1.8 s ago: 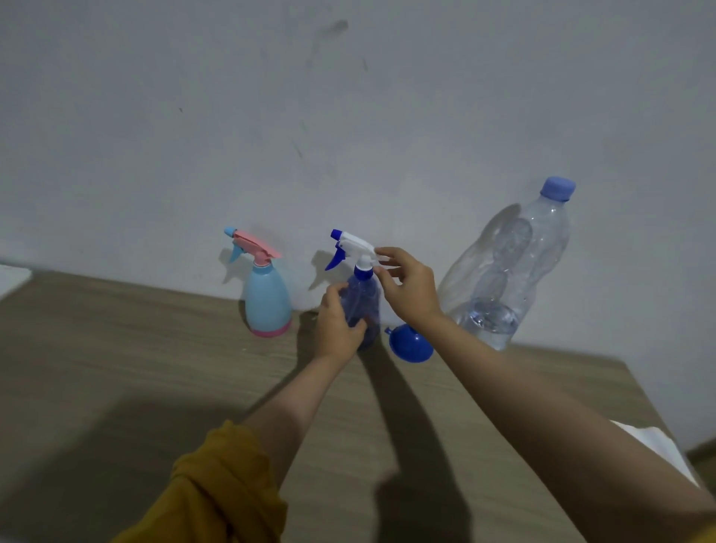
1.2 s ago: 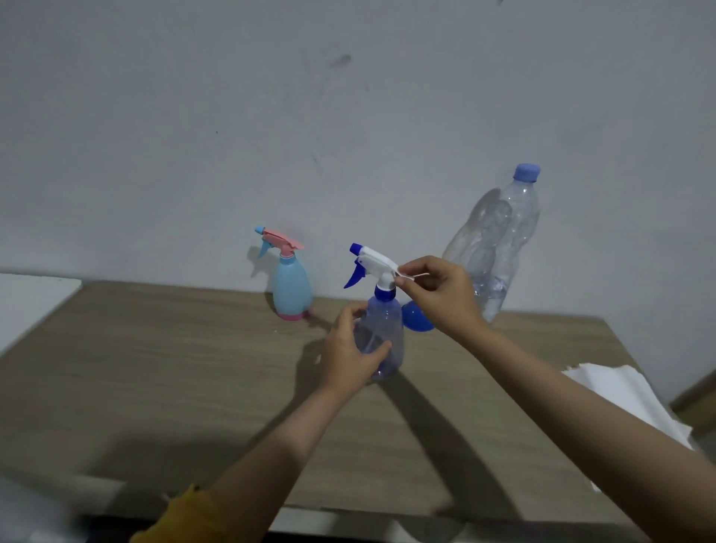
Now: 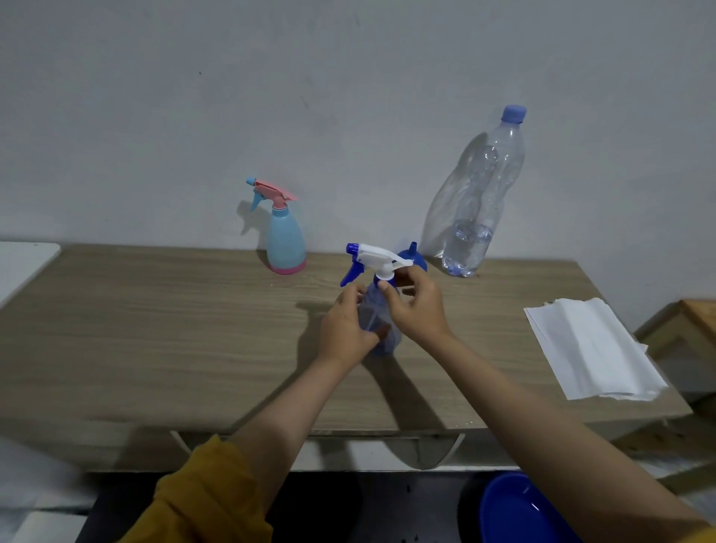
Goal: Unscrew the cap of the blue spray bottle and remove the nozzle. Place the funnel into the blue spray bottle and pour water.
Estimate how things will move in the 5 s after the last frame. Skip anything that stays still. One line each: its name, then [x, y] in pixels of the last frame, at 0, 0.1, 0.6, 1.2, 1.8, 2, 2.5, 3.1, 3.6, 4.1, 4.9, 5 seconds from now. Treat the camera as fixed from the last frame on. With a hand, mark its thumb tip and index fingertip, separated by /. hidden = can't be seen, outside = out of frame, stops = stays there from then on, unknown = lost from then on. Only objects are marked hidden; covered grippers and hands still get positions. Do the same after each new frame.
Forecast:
white and blue spray nozzle: [377, 260] [375, 260] [382, 261] [382, 261] [381, 251] [390, 205] [461, 213] [430, 303] stops
blue funnel: [412, 257] [412, 257] [412, 257] [412, 257] [412, 257] [412, 257] [412, 257] [412, 257] [407, 265] [405, 242] [395, 261] [395, 262]
right hand: [380, 284]/[387, 274] [374, 287]/[385, 274] [378, 290]/[404, 256] [387, 288]/[395, 249] [395, 274]/[380, 242] [398, 240]/[392, 195] [467, 244]/[459, 206] [438, 318]/[431, 299] [422, 268]/[391, 251] [399, 263]/[385, 226] [393, 287]/[418, 250] [394, 291]/[419, 255]

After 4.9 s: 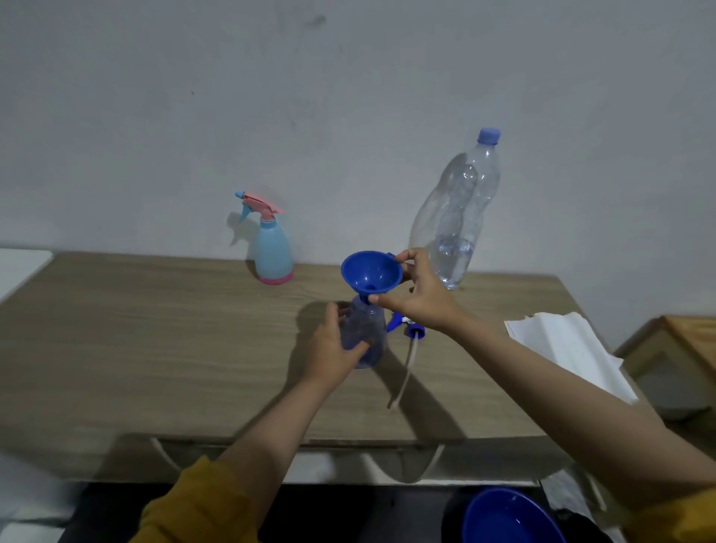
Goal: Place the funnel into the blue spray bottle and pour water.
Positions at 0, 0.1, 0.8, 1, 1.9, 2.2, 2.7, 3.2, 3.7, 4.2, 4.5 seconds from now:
large clear plastic water bottle: [465, 215] [465, 215] [465, 215] [465, 215] [478, 218] [499, 253] [496, 291] stops
light blue bottle cap: [489, 137] [489, 137] [489, 137] [489, 137] [510, 140] [545, 160] [555, 196] [544, 196] [548, 198] stops
left hand: [371, 341]/[351, 310] [371, 341]/[351, 309] [396, 349]/[358, 323] [459, 321]/[431, 294] [496, 223]/[463, 200] [520, 258]/[485, 228] [528, 305]/[488, 265] [522, 302]/[484, 264] stops
right hand: [369, 298]/[394, 263] [371, 302]/[396, 268] [420, 286]/[432, 246] [464, 241]/[476, 215] [509, 143]/[513, 137] [543, 163]/[549, 156] [542, 198]/[560, 201] [544, 200]/[563, 197] [541, 208]/[558, 199] [550, 208]/[548, 176] [541, 199]/[535, 176]

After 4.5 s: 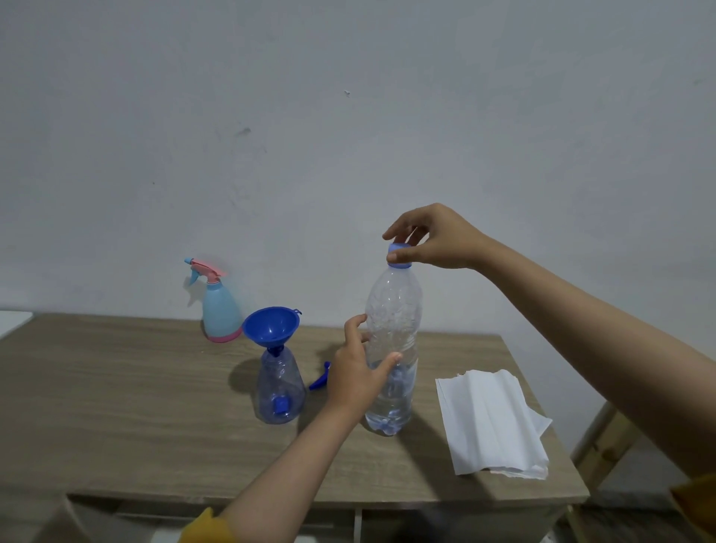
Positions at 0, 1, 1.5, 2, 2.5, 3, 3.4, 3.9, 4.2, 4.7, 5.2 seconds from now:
large clear plastic water bottle: [393, 346] [393, 339] [394, 338] [359, 318] [379, 411] [394, 407] [403, 398] [405, 391] [407, 390] [413, 397] [379, 364]
light blue bottle cap: [399, 254] [420, 445] stops
left hand: [401, 352]/[368, 315] [401, 357]/[367, 317] [319, 335]/[295, 304] [278, 340]/[247, 305] [280, 342]/[260, 310] stops
right hand: [387, 257]/[386, 240] [408, 448]/[419, 439] [364, 336]/[433, 285] [323, 305]/[358, 231] [308, 374]/[299, 297] [313, 371]/[296, 301] [316, 370]/[294, 304] [319, 366]/[296, 305] [320, 366]/[297, 304] [328, 375]/[301, 311] [328, 334]/[334, 257]

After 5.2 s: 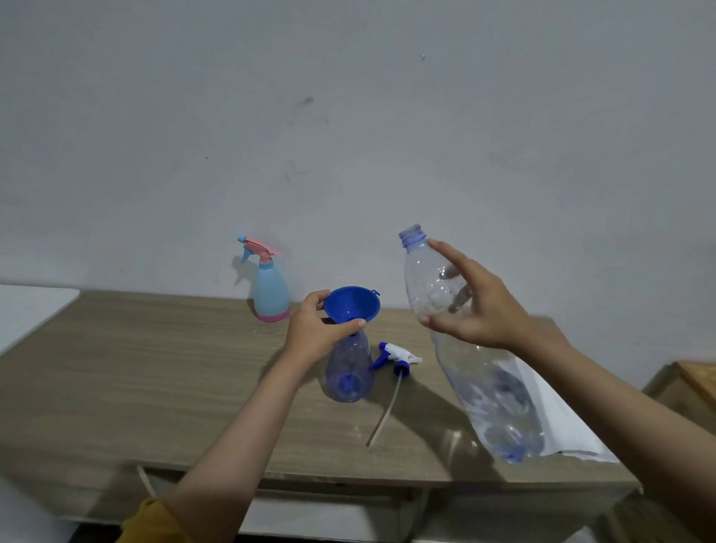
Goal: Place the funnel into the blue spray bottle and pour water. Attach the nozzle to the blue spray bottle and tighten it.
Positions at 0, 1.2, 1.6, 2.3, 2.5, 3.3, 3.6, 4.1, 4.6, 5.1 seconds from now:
translucent blue spray bottle: [349, 367] [349, 367] [349, 367] [338, 362] [313, 366] [293, 366] stops
white and blue spray nozzle: [398, 354] [398, 354] [398, 354] [398, 354] [398, 354] [392, 355] [394, 353] [385, 312] [347, 192] [306, 276]
blue funnel: [351, 305] [352, 304] [352, 306] [354, 293] [363, 318] [343, 406] stops
large clear plastic water bottle: [472, 349] [465, 315] [466, 309] stops
left hand: [363, 321]/[332, 290] [365, 317]/[328, 284] [366, 336]/[317, 291] [353, 357]/[337, 334] [327, 364]/[316, 344] [309, 367]/[292, 347] [310, 367]/[291, 352] stops
right hand: [421, 319]/[432, 239] [448, 307]/[509, 244] [417, 302]/[443, 262] [345, 316]/[329, 267] [354, 336]/[364, 298] [368, 370]/[380, 354] [389, 357]/[395, 350] [378, 316]/[386, 297] [327, 211]/[346, 185] [288, 295]/[297, 269]

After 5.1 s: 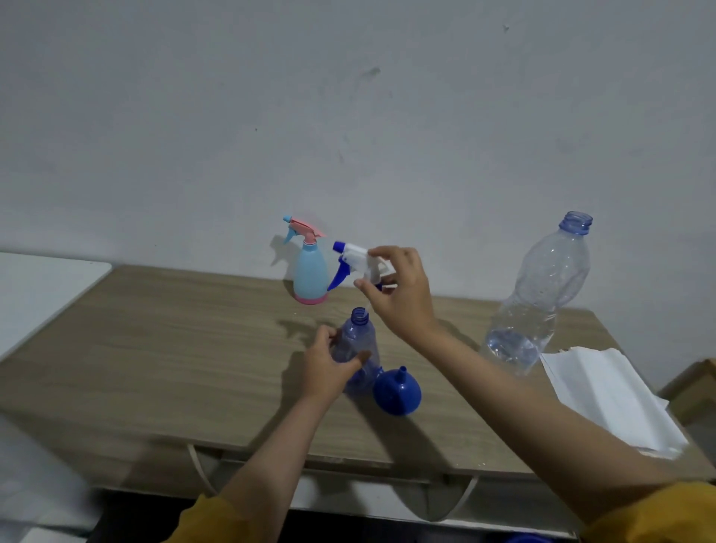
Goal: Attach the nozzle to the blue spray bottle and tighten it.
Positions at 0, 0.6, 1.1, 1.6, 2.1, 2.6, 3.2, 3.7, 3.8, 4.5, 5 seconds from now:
translucent blue spray bottle: [358, 352] [354, 353] [354, 354] [352, 351] [352, 351] [352, 352] [351, 356] [357, 359] [358, 362] [333, 473] [327, 478]
white and blue spray nozzle: [360, 261] [355, 292] [368, 293] [369, 293] [369, 293] [371, 293] [369, 294] [365, 296] [362, 294] [284, 366] [301, 367]
left hand: [367, 352]/[345, 339] [367, 350]/[347, 337] [369, 351]/[349, 339] [366, 354]/[348, 341] [367, 353]/[348, 338] [366, 355]/[348, 340] [357, 351]/[345, 338] [367, 371]/[348, 341] [362, 371]/[339, 342] [216, 423]/[185, 378] [196, 435]/[170, 388]
right hand: [358, 281]/[368, 254] [352, 324]/[373, 285] [351, 326]/[367, 312] [350, 323]/[360, 312] [353, 325]/[363, 309] [355, 322]/[360, 311] [344, 313]/[384, 287] [340, 311]/[360, 281] [341, 304]/[349, 286] [281, 393]/[269, 390] [291, 392]/[285, 365]

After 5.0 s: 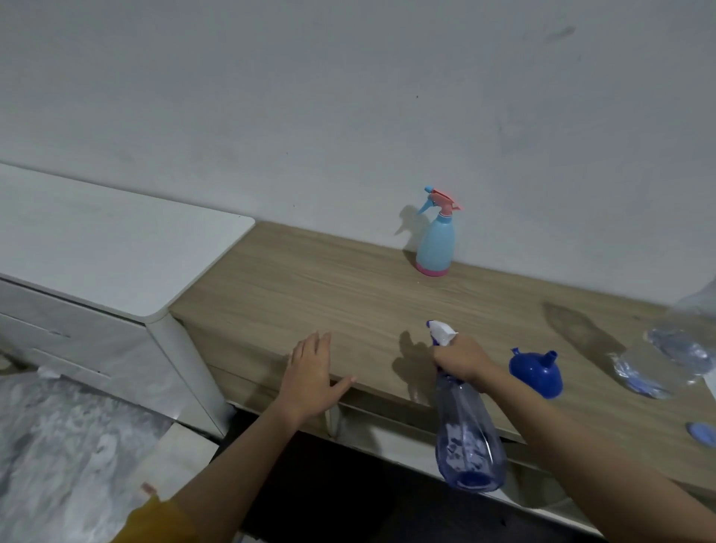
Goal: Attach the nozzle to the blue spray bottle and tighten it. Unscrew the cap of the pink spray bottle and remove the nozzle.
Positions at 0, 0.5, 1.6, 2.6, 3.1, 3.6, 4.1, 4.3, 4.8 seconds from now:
translucent blue spray bottle: [467, 437] [426, 447] [529, 272] [518, 253] stops
white and blue spray nozzle: [441, 333] [395, 344] [542, 196] [526, 203] stops
pink and light blue spray bottle: [436, 238] [436, 238] [436, 238] [436, 238] [441, 241] [475, 261] [589, 342] [610, 353] [551, 308]
left hand: [357, 373]/[325, 331] [349, 375]/[320, 333] [533, 287]/[516, 253] [483, 258]/[463, 235] [452, 241]/[436, 220] [490, 268]/[473, 238] [623, 357]/[595, 310] [652, 373]/[619, 325] [586, 327]/[559, 284]
right hand: [438, 352]/[426, 328] [392, 366]/[379, 351] [544, 199]/[555, 195] [515, 198]/[515, 197] [458, 207]/[451, 199] [501, 220]/[492, 209] [643, 290]/[634, 275] [675, 307]/[664, 291] [611, 271]/[600, 255]

